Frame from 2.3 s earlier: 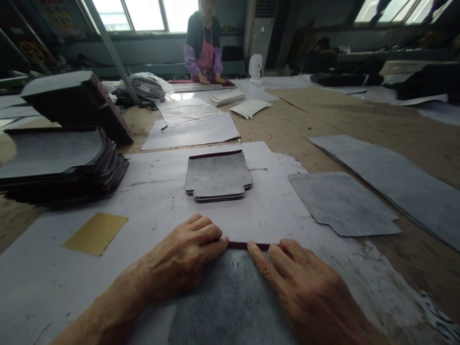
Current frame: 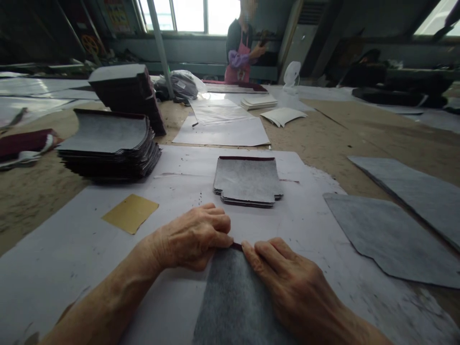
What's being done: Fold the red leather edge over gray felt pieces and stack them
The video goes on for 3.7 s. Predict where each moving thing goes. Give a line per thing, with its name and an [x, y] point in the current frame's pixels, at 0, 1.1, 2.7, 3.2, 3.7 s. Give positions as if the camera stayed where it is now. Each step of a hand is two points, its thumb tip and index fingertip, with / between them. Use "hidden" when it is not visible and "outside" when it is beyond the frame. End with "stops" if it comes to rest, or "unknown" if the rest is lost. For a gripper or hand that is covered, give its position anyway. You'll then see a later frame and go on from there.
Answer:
gray felt piece with red leather edge: [236, 299] [241, 296] [265, 305] [272, 275] [279, 247]
left hand: [215, 243]/[228, 253] [219, 285]/[235, 270] [259, 295]/[262, 291] unknown
right hand: [263, 265]/[242, 248] [263, 264]/[224, 241] [272, 286]/[270, 288] unknown

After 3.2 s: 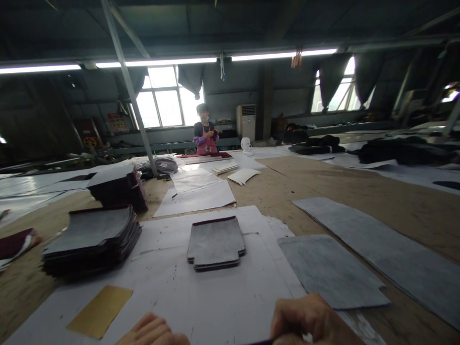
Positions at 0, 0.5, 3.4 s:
gray felt piece with red leather edge: [224, 334] [227, 305] [216, 241]
gray felt piece with red leather edge: [331, 269] [331, 269] outside

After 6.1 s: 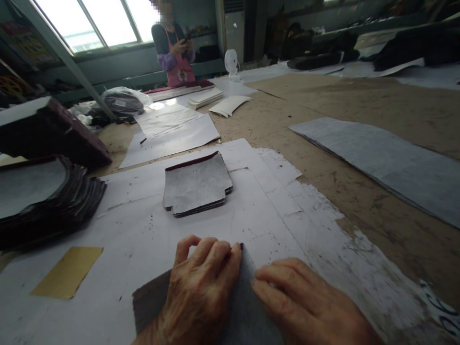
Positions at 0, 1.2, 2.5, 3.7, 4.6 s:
gray felt piece with red leather edge: [241, 311] [222, 315] [192, 329] [168, 335] [166, 332]
left hand: [232, 262]/[245, 248] [196, 269]/[216, 257] [167, 278]/[192, 266] [152, 283]/[173, 272] [139, 291]/[158, 276]
right hand: [285, 295]/[253, 289] [262, 265]/[233, 258] [229, 272]/[209, 258] [189, 276]/[185, 268] [184, 284]/[162, 278]

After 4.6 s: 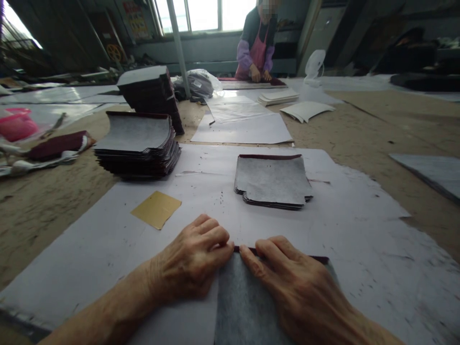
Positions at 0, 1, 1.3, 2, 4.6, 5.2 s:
gray felt piece with red leather edge: [252, 305] [245, 300] [243, 299] [255, 314] [311, 235] [285, 182]
left hand: [223, 255]/[239, 250] [220, 297]/[236, 273] [220, 296]/[236, 272] [227, 300]/[238, 276] unknown
right hand: [269, 271]/[242, 254] [256, 261]/[227, 247] [256, 259]/[227, 246] [252, 260]/[220, 250] [321, 203]/[325, 210] [306, 149]/[308, 158]

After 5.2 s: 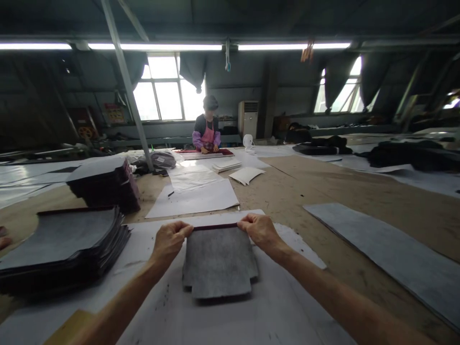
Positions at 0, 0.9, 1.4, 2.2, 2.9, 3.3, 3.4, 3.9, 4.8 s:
long row of overlapping gray felt pieces: [388, 257] [388, 257] [388, 257] [429, 283] [451, 296] [437, 293] [448, 301] [422, 338] outside
left hand: [193, 226]/[192, 232] [186, 222]/[188, 220] [221, 244]/[219, 226] [299, 255]/[285, 246] [349, 218]/[341, 222] unknown
right hand: [238, 219]/[242, 226] [237, 219]/[241, 223] [233, 223]/[237, 219] [450, 272]/[449, 265] [446, 272]/[444, 267] [440, 271]/[443, 265] [441, 273]/[445, 266] [449, 330]/[435, 313] outside

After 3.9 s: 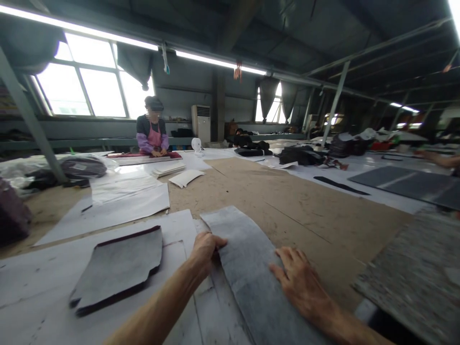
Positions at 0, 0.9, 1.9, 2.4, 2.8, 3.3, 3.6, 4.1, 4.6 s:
long row of overlapping gray felt pieces: [255, 273] [256, 281] [236, 268] [243, 287] stops
gray felt piece with red leather edge: hidden [293, 334] [285, 326] outside outside outside outside outside outside
left hand: [222, 229]/[222, 232] [239, 332]/[254, 315] outside/[249, 341] outside/[243, 326] [157, 266]/[183, 308] outside outside outside outside
right hand: [273, 262]/[271, 255] [295, 264]/[292, 254] [278, 305]/[291, 321] unknown

